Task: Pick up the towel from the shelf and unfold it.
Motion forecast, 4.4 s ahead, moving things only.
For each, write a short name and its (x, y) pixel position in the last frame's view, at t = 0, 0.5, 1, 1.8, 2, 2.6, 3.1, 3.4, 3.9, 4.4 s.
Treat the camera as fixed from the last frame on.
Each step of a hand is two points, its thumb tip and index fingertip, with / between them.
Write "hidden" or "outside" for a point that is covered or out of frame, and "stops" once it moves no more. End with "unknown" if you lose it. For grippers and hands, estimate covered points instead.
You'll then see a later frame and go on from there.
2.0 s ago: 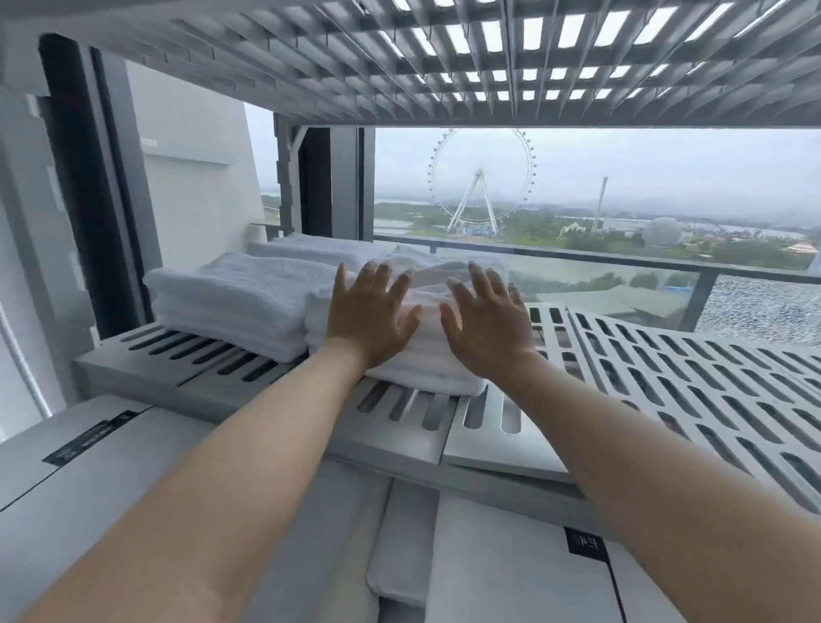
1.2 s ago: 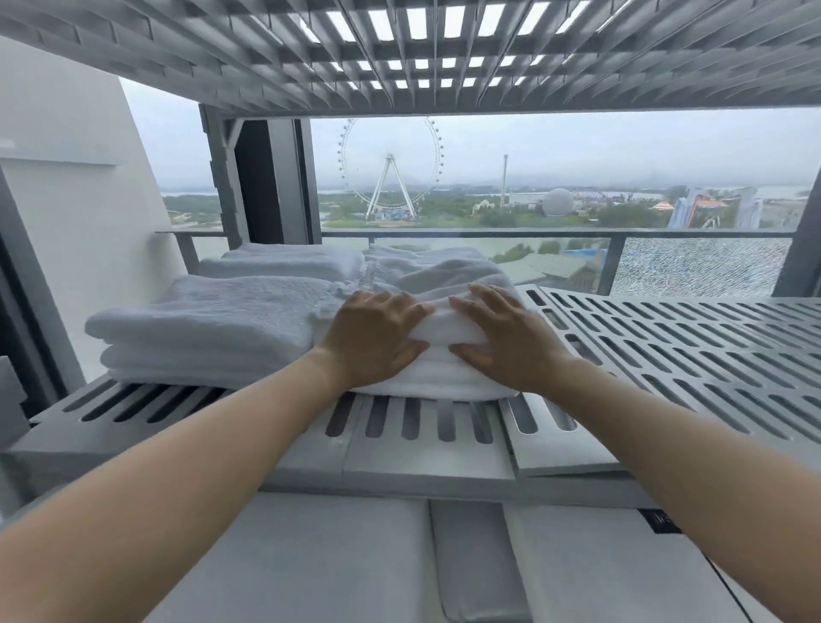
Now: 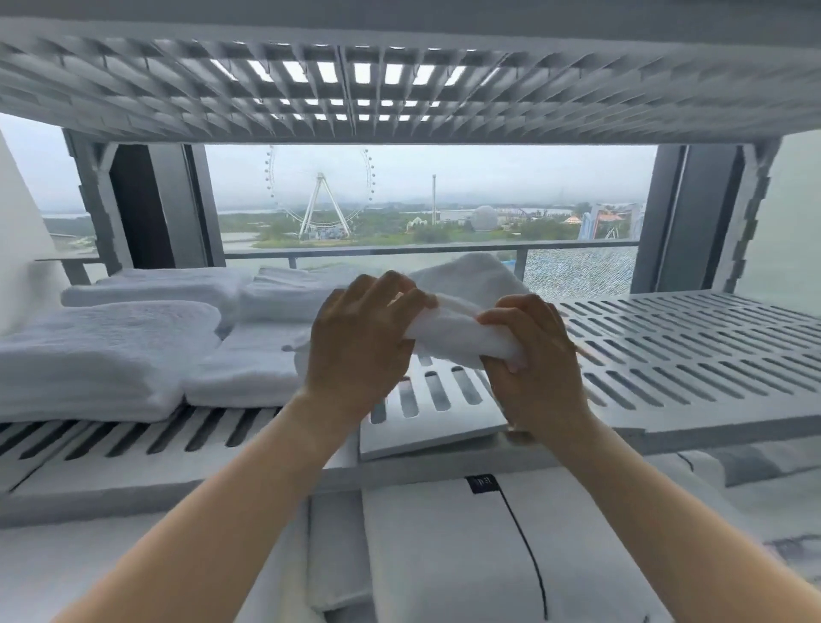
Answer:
white towel: (446, 316) outside outside (724, 301) (720, 300) (771, 301) (752, 304) stops
left hand: (401, 329)/(422, 302) (748, 362)/(785, 333) (759, 337)/(785, 315) (699, 308)/(701, 290) (723, 327)/(710, 306) (772, 304)/(764, 293) (732, 312)/(742, 301) (725, 321)/(735, 301) (766, 335)/(740, 323) (728, 326)/(720, 321)
right hand: (499, 347)/(483, 320) outside outside (736, 318)/(726, 301) (729, 326)/(714, 308) (757, 317)/(736, 301) (755, 315)/(732, 300) (750, 305)/(738, 304) (759, 307)/(756, 302) (782, 292)/(762, 279)

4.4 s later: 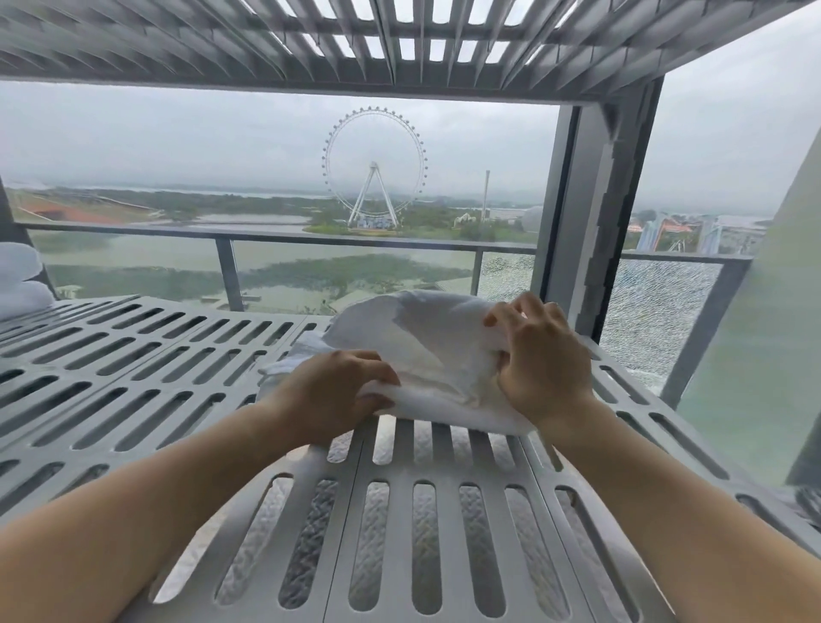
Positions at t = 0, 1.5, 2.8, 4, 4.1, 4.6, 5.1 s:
white towel: (423, 362) (410, 358) (398, 368) (405, 371) (398, 372) (396, 374) (394, 380)
left hand: (393, 397)/(397, 385) (369, 407)/(391, 373) (384, 410)/(398, 382) (367, 374)/(362, 360) (350, 376)/(344, 363) (363, 378)/(362, 355) (380, 377)/(370, 368)
right hand: (515, 349)/(491, 321) (487, 346)/(488, 305) (464, 366)/(419, 303) (486, 370)/(452, 360) (491, 369)/(455, 364) (446, 370)/(459, 367) (426, 379)/(424, 378)

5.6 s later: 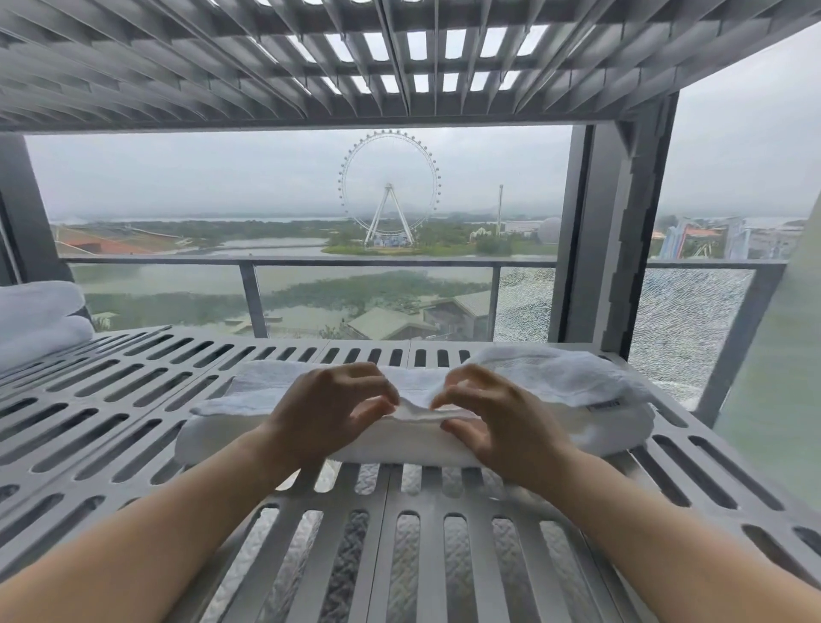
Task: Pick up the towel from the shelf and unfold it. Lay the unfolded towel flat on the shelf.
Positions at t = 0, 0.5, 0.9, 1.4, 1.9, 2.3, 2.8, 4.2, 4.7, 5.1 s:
white towel: (417, 409) (418, 408) (420, 408) (423, 407) (425, 408) (420, 444) (395, 601) (422, 438) (409, 433) (420, 426)
left hand: (396, 405)/(394, 404) (401, 428)/(392, 412) (396, 414)/(381, 403) (391, 405)/(376, 387) (376, 398)/(404, 383) (345, 435)/(381, 426) (284, 617)/(303, 559) (372, 361)/(381, 365) (397, 378)/(395, 372) (404, 353)/(390, 349)
right hand: (442, 424)/(434, 409) (437, 434)/(431, 425) (445, 406)/(452, 408) (439, 412)/(447, 386) (462, 418)/(443, 384) (509, 448)/(481, 448) (580, 593)/(526, 537) (463, 363)/(447, 360) (413, 376)/(417, 370) (436, 347)/(443, 350)

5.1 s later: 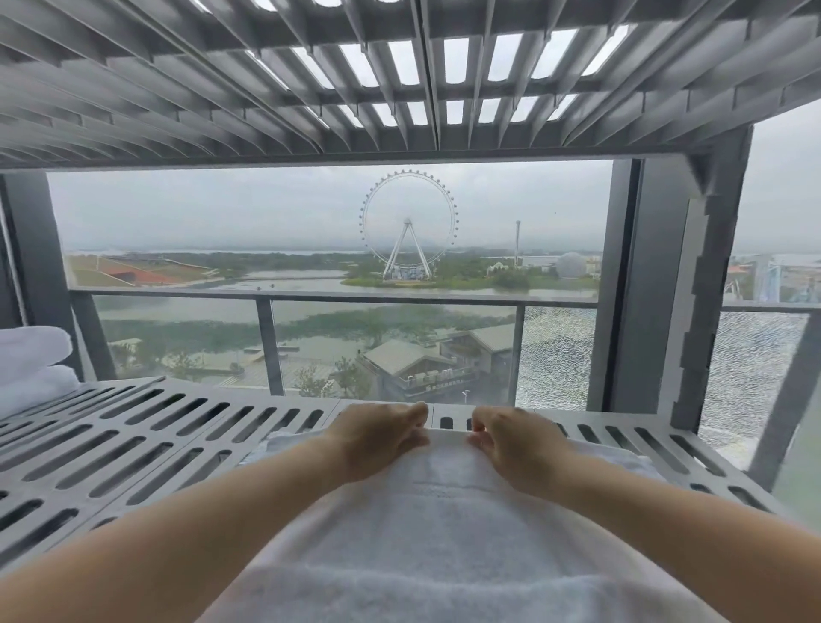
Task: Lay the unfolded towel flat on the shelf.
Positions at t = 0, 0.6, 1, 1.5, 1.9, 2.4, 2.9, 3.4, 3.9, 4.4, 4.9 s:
white towel: (449, 533) (446, 529) (446, 532) (444, 555) (409, 572) (411, 547) (403, 535) (399, 542) (400, 534) (401, 531) (396, 528)
left hand: (429, 431)/(412, 424) (424, 442)/(411, 438) (424, 438)/(414, 432) (401, 449)/(397, 444) (340, 461)/(338, 439) (319, 450)/(318, 440) (294, 461)/(284, 451) (290, 458)/(294, 441) (287, 434)/(285, 430) (261, 433)/(274, 424) (263, 423)/(278, 396)
right hand: (469, 424)/(476, 426) (467, 444)/(487, 447) (471, 442)/(491, 452) (464, 443)/(470, 445) (366, 451)/(372, 439) (313, 446)/(322, 441) (303, 457)/(317, 453) (291, 449)/(298, 448) (296, 440)/(302, 443) (268, 446)/(280, 445) (288, 409)/(286, 412)

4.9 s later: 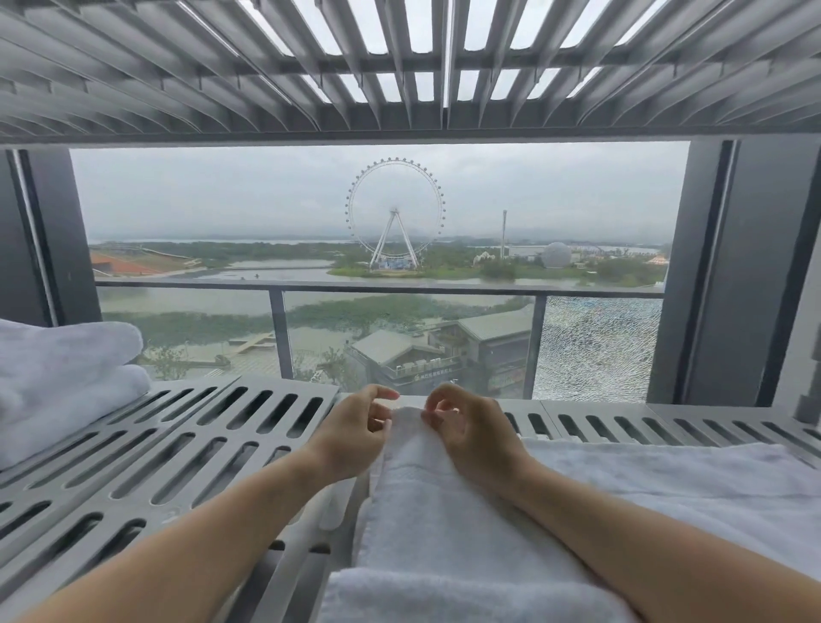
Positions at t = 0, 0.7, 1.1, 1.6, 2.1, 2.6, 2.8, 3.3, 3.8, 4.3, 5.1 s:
white towel: (577, 540) (580, 537) (580, 537) (575, 550) (566, 554) (589, 555) (608, 557) (633, 558) (647, 570) (650, 591) outside
left hand: (390, 426)/(400, 396) (407, 423)/(424, 397) (394, 411)/(414, 403) (426, 422)/(431, 421) (478, 432)/(466, 429) (506, 438)/(499, 439) (572, 447)/(554, 437) (611, 447)/(589, 446) (612, 448)/(590, 449) (539, 459)/(506, 444) (587, 591)/(531, 545)
right hand: (424, 412)/(426, 414) (414, 432)/(412, 424) (427, 427)/(444, 426) (450, 418)/(464, 426) (503, 432)/(514, 430) (577, 444)/(588, 438) (581, 443)/(584, 432) (634, 489)/(656, 465) (688, 458)/(697, 450) (728, 470)/(743, 448) outside

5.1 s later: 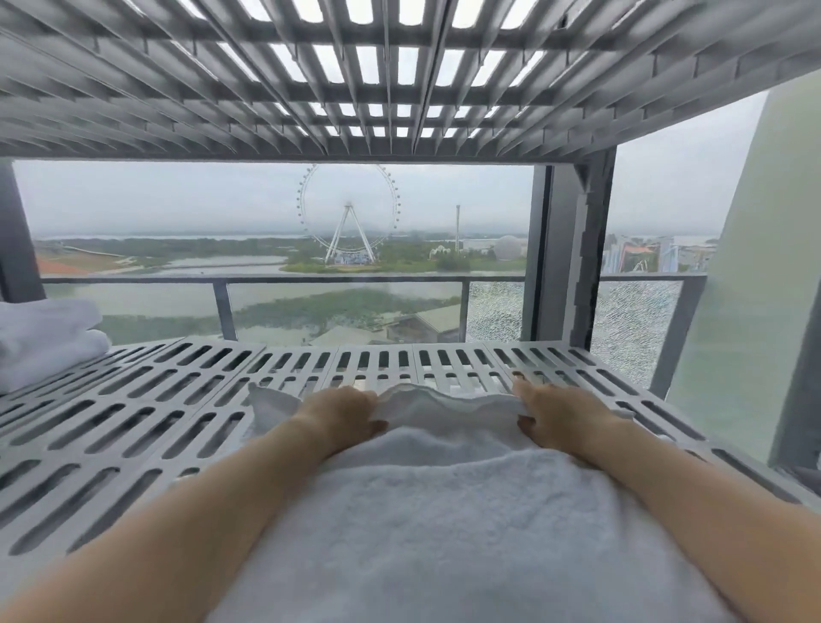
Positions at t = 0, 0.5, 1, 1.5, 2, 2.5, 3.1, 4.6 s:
white towel: (443, 507) outside outside (444, 470) (438, 428) (441, 407) (444, 411) (445, 422)
left hand: (385, 417)/(364, 404) (392, 569)/(352, 530) (410, 380)/(370, 367) (391, 359)/(374, 350) (389, 360)/(375, 356) (417, 349)/(419, 352) (447, 359)/(442, 357) (433, 349)/(430, 351)
right hand: (513, 411)/(516, 395) (611, 496)/(616, 466) (616, 377)/(632, 374) (500, 356)/(513, 352) (479, 355)/(493, 350) (474, 350)/(477, 344) (477, 353)/(484, 353) (495, 345)/(502, 354)

